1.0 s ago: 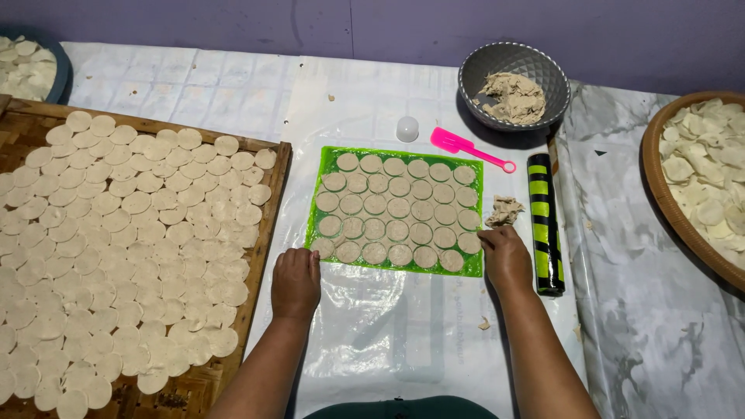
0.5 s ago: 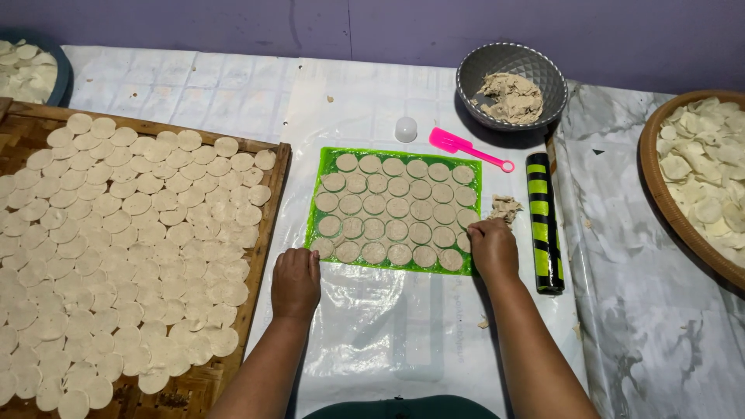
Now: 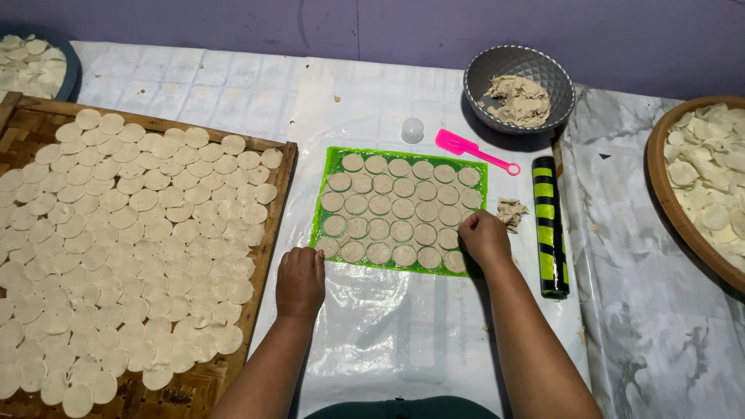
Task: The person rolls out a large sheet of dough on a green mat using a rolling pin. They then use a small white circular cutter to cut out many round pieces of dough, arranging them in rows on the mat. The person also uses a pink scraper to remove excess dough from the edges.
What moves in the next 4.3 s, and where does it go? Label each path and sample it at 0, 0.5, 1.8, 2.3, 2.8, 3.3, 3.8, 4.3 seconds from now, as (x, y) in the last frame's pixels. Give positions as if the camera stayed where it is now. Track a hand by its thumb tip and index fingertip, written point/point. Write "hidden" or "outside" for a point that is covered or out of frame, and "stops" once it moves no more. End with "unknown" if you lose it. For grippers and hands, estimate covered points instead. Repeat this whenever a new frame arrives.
strip of excess dough: (463, 226) (469, 214) (461, 183) (470, 199) (483, 196) hidden hidden hidden
right hand: (462, 226)/(469, 229) (472, 207)/(476, 208) (460, 184)/(466, 186) (470, 194)/(474, 202) (487, 189)/(494, 188) (505, 207)/(499, 207) (451, 182)/(453, 182) (436, 176)/(441, 177)

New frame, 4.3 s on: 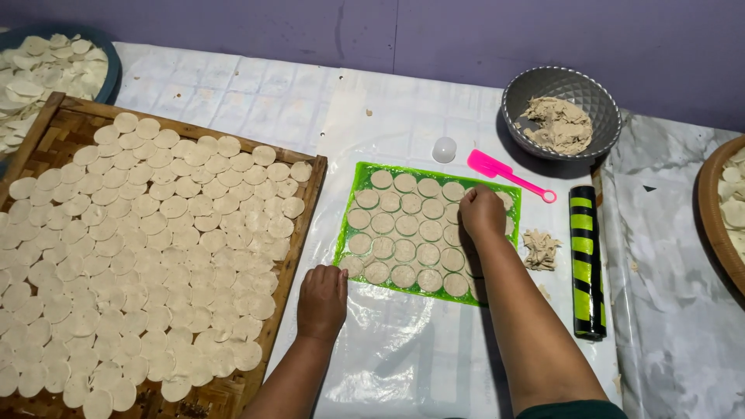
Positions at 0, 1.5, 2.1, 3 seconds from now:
right hand: (465, 199)/(470, 200) (473, 226)/(473, 222) (478, 225)/(483, 226) (445, 221)/(452, 222)

